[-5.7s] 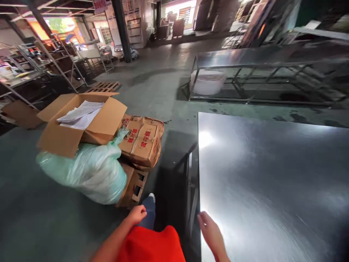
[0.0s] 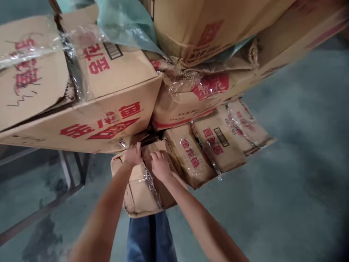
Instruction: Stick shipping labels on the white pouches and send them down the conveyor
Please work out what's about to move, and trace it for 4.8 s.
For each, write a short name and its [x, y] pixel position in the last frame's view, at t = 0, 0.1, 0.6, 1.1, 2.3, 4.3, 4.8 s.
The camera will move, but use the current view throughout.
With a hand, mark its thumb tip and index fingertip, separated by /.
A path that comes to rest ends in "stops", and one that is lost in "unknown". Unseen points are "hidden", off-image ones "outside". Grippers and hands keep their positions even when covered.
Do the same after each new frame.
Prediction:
small taped cardboard box with handwriting: [146, 180] [145, 180] [146, 180] [145, 176] [150, 178] [154, 181] [154, 181]
left hand: [141, 156]/[141, 148] [141, 155]/[141, 149] [132, 159]/[137, 159] unknown
right hand: [154, 161]/[150, 155] [152, 157]/[147, 150] [148, 158]/[146, 159] [168, 168]/[166, 174] [219, 162]/[213, 159] [331, 202]/[308, 195] [332, 145]/[309, 143]

